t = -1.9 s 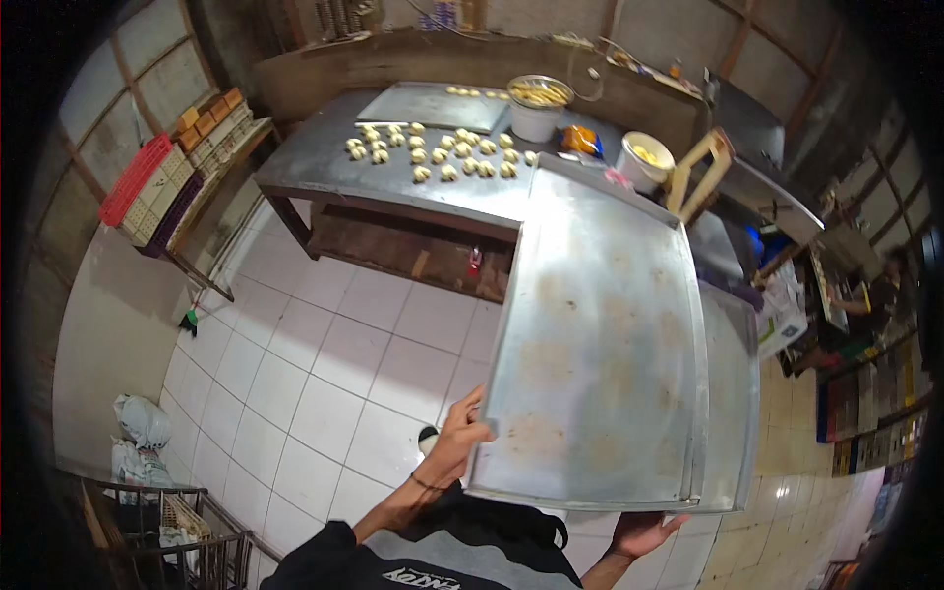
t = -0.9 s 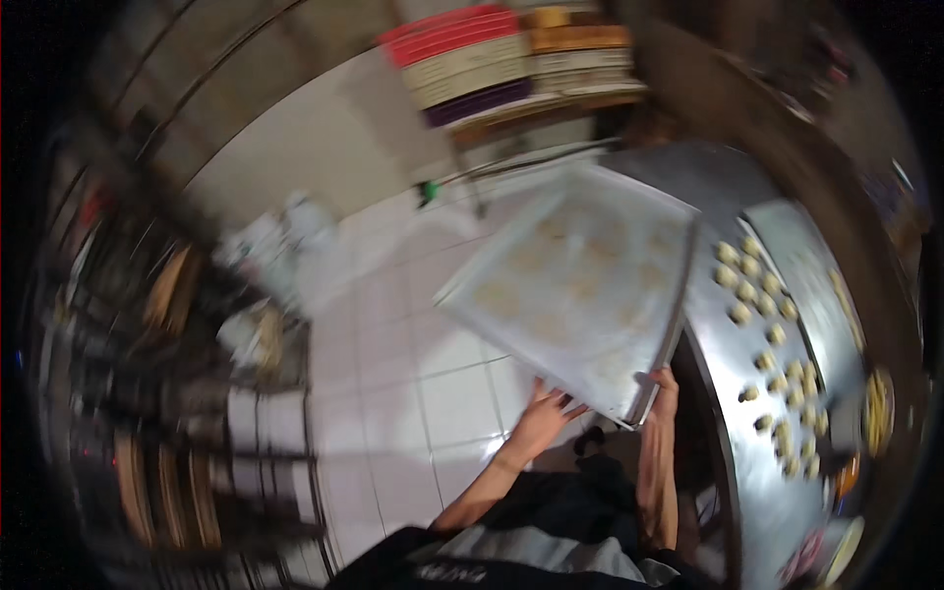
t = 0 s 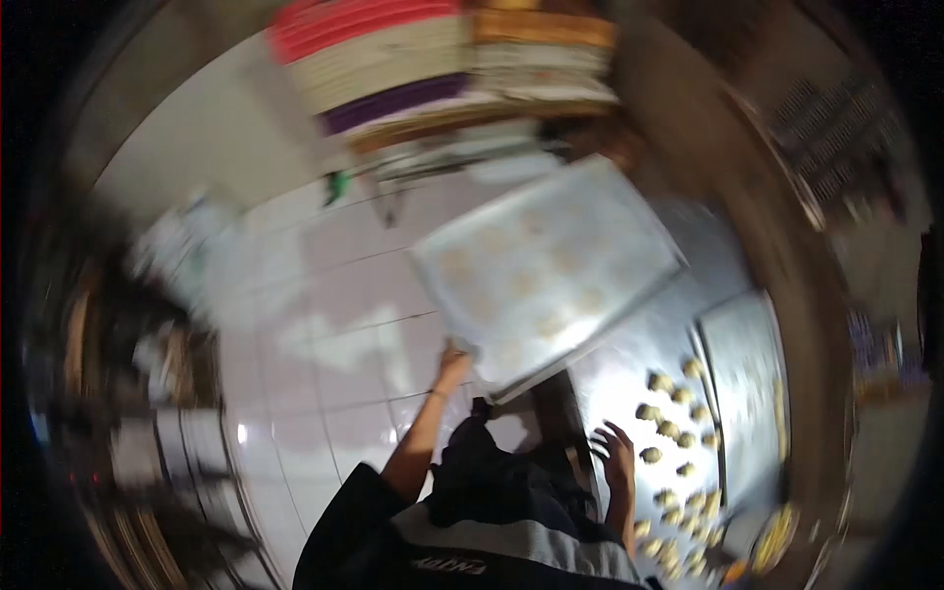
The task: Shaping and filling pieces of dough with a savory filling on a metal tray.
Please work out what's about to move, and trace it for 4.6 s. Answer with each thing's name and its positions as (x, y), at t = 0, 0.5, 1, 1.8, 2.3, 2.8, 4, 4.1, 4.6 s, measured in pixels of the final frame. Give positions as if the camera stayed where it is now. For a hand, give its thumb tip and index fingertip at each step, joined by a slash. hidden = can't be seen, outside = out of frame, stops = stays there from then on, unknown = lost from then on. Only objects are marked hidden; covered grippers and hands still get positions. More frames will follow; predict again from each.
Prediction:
large metal baking tray: (546, 273) (559, 246) (546, 261) (616, 266) stops
filled dough piece: (659, 382) (659, 382) (659, 382) (660, 346) (725, 363) (676, 334) (663, 311) (677, 278) (677, 278)
filled dough piece: (692, 367) (692, 367) (692, 367) (692, 367) (692, 367) (692, 367) (692, 367) (692, 367) (655, 320)
left hand: (472, 352)/(462, 339) (500, 341)/(504, 321) (441, 330)/(454, 325) (571, 330)/(589, 314) (588, 318)/(606, 307) (561, 333)/(566, 329) (570, 344)/(570, 306) (576, 335)/(583, 297) (612, 320)/(615, 307)
right hand: (610, 435)/(605, 423) (535, 447)/(540, 429) (555, 434)/(569, 425) (571, 412)/(584, 402) (608, 344)/(614, 336) (573, 353)/(565, 349) (595, 369)/(607, 355) (614, 385)/(626, 368) (590, 485)/(598, 474)

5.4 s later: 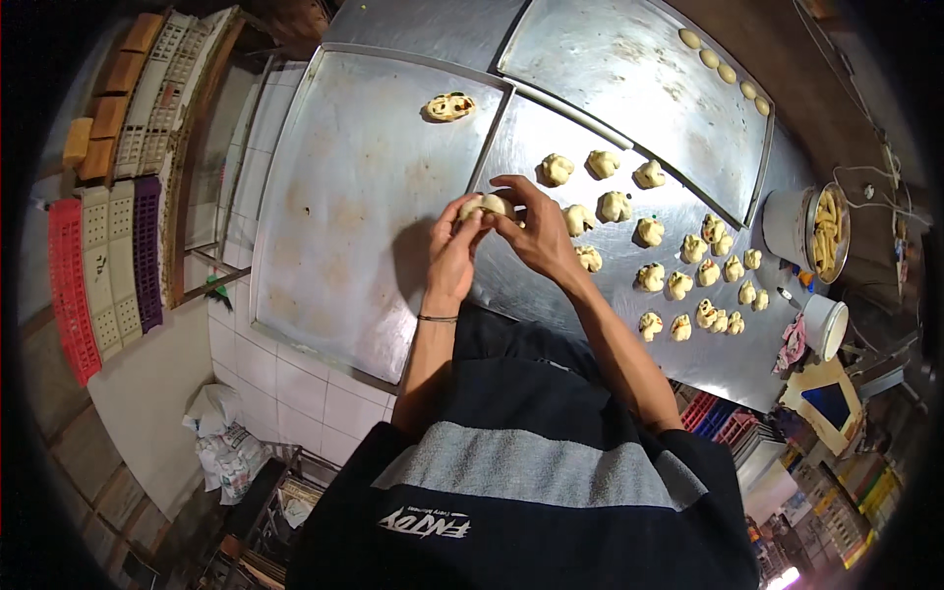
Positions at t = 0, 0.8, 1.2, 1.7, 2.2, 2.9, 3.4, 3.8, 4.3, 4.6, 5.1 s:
filled dough piece: (485, 208) (468, 193) (449, 156) stops
filled dough piece: (503, 201) (503, 201) (503, 201) (512, 190) (489, 215) (461, 230) (430, 214) stops
filled dough piece: (555, 170) (555, 170) (555, 170) (555, 170) (555, 170) (555, 170) (555, 170) (542, 147) (501, 278) (468, 283) (452, 250)
left hand: (477, 213)/(479, 196) (479, 230)/(471, 216) (484, 224)/(476, 200) (518, 202)/(506, 169) (474, 215)/(475, 198) (469, 236)/(456, 226) (522, 227)/(518, 189) (536, 155)/(524, 135) (474, 243)/(461, 215) (460, 236)/(454, 217) (480, 225)/(470, 215)
right hand: (497, 212)/(495, 185) (511, 221)/(509, 207) (550, 209)/(547, 189) (595, 245)/(590, 231) (497, 212)/(495, 193) (495, 226)/(495, 213) (594, 237)/(591, 222) (627, 262)/(627, 249) (481, 217)/(469, 210) (477, 213)/(470, 208) (506, 213)/(505, 204)

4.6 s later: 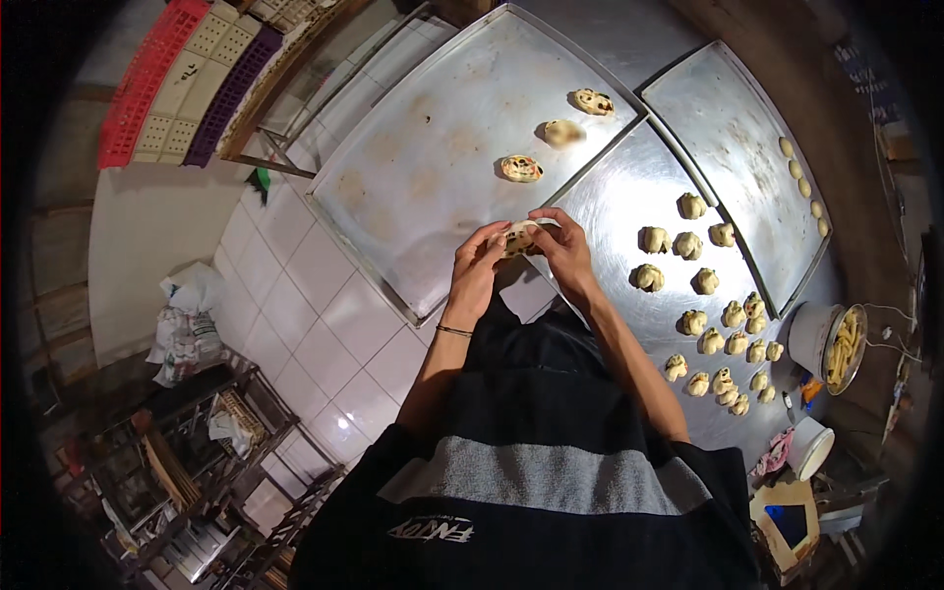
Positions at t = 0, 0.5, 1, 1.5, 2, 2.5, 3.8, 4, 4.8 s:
filled dough piece: (519, 237) (500, 219) (477, 187) stops
filled dough piece: (655, 239) (655, 239) (655, 239) (635, 228) (581, 226) (458, 259) (403, 240) stops
filled dough piece: (647, 277) (647, 277) (647, 277) (647, 277) (647, 277) (647, 277) (647, 277) (647, 277) (627, 262)
left hand: (508, 243)/(510, 224) (528, 246)/(524, 233) (473, 236)/(447, 207) (597, 259)/(603, 224) (538, 252)/(539, 223) (504, 253)/(505, 244) (484, 263)/(456, 229) (526, 253)/(523, 226) (590, 255)/(592, 245)
right hand: (532, 229)/(528, 223) (557, 245)/(559, 237) (554, 246)/(548, 232) (664, 328)/(663, 312) (553, 251)/(556, 231) (530, 255)/(525, 251) (568, 256)/(564, 241) (618, 264)/(612, 251) (601, 273)/(616, 246)

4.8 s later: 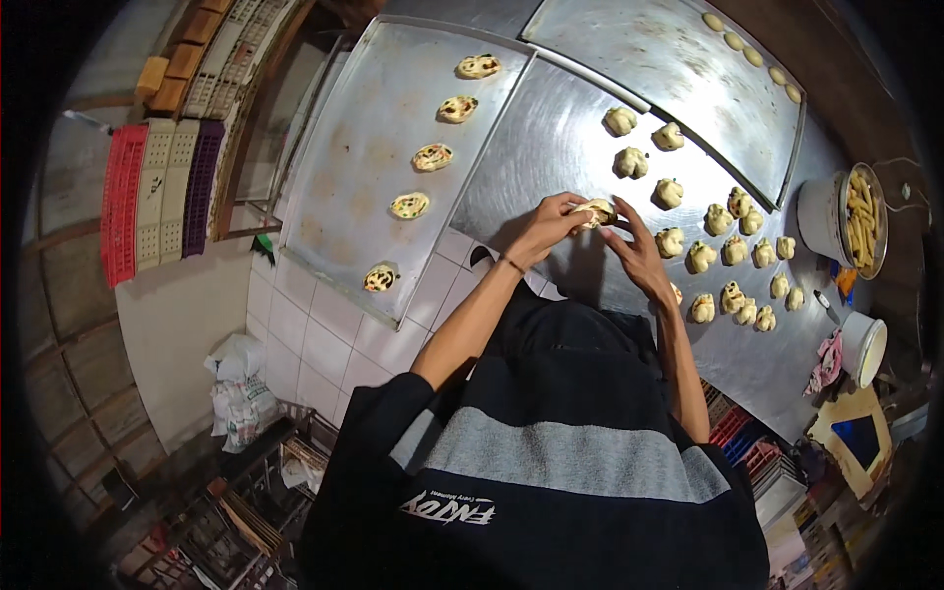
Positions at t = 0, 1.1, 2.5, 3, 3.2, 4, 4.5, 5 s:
filled dough piece: (593, 212) (356, 221) (314, 217) stops
filled dough piece: (631, 162) (631, 162) (639, 157) (612, 175) (503, 201) (397, 231) (398, 238) (345, 236)
left hand: (591, 217)/(591, 207) (436, 190)/(422, 181) (612, 182)/(628, 149) (600, 200)/(602, 175) (550, 201)/(546, 180) (479, 211)/(452, 197) (453, 224)/(444, 221) (496, 194)/(492, 177)
right hand: (606, 231)/(613, 200) (447, 170)/(436, 167) (719, 304)/(718, 293) (607, 191)/(610, 175) (559, 186)/(559, 172) (502, 193)/(494, 189) (493, 207)/(484, 194) (619, 208)/(607, 197)

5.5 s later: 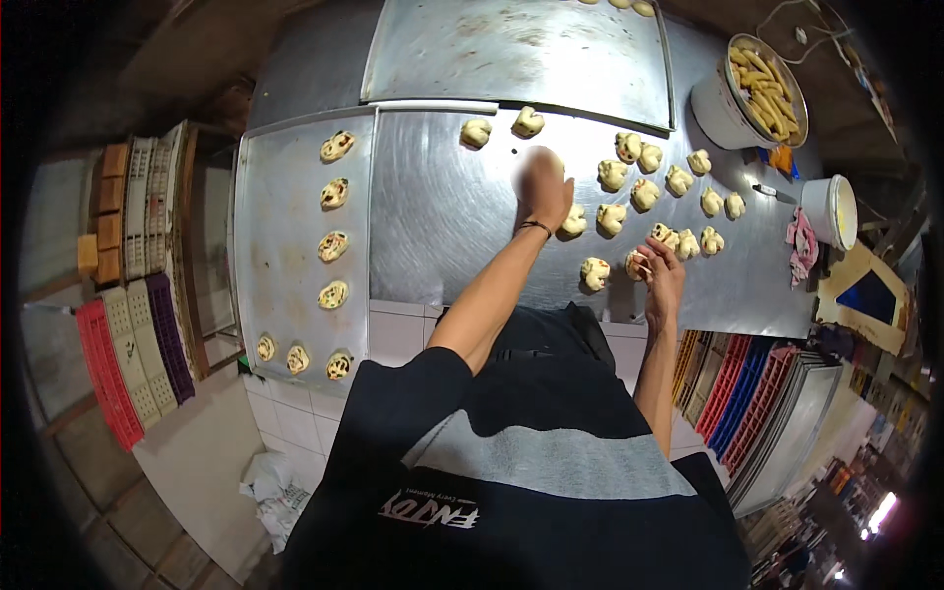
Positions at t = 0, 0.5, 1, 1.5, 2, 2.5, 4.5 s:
filled dough piece: (540, 162) (488, 202) (338, 321) (352, 282) (310, 304) stops
filled dough piece: (475, 133) (475, 133) (475, 133) (475, 133) (475, 133) (502, 139) (275, 296)
left hand: (572, 181)/(543, 149) (523, 198)/(509, 176) (426, 269)/(416, 264) (414, 243)/(403, 238) (363, 292)/(341, 297) (535, 160)/(509, 128) (386, 239)/(364, 230)
right hand: (652, 252)/(647, 239) (532, 194)/(527, 176) (441, 243)/(436, 242) (429, 215)/(421, 202) (412, 233)/(402, 219) (574, 225)/(566, 212) (447, 240)/(432, 233)

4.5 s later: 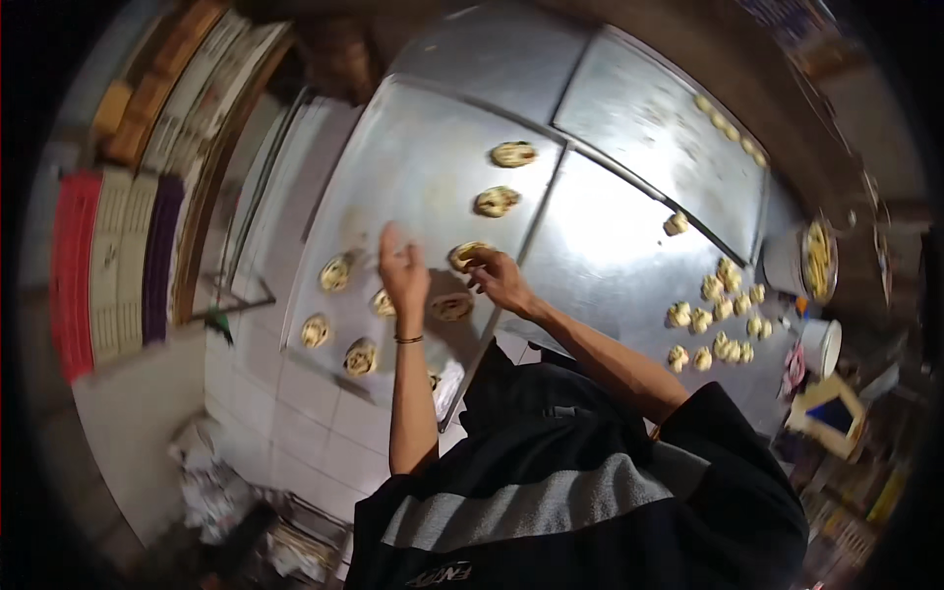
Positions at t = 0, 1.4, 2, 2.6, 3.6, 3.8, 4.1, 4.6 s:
filled dough piece: (676, 224) (521, 260) (438, 229) (426, 235) stops
filled dough piece: (680, 314) (680, 314) (680, 314) (680, 314) (579, 290) (551, 253) (488, 240) (458, 170)
left hand: (412, 244)/(393, 225) (461, 265)/(455, 257) (452, 229)/(447, 216) (404, 242)/(384, 220) (539, 301)/(547, 277) (516, 263)/(517, 240) (464, 245)/(453, 230) (452, 173)/(449, 160)
right hand: (472, 269)/(460, 257) (485, 256)/(482, 242) (470, 210)/(464, 194) (482, 235)/(473, 216) (552, 283)/(554, 275) (533, 248)/(531, 242) (502, 228)/(495, 219) (476, 157)/(466, 154)

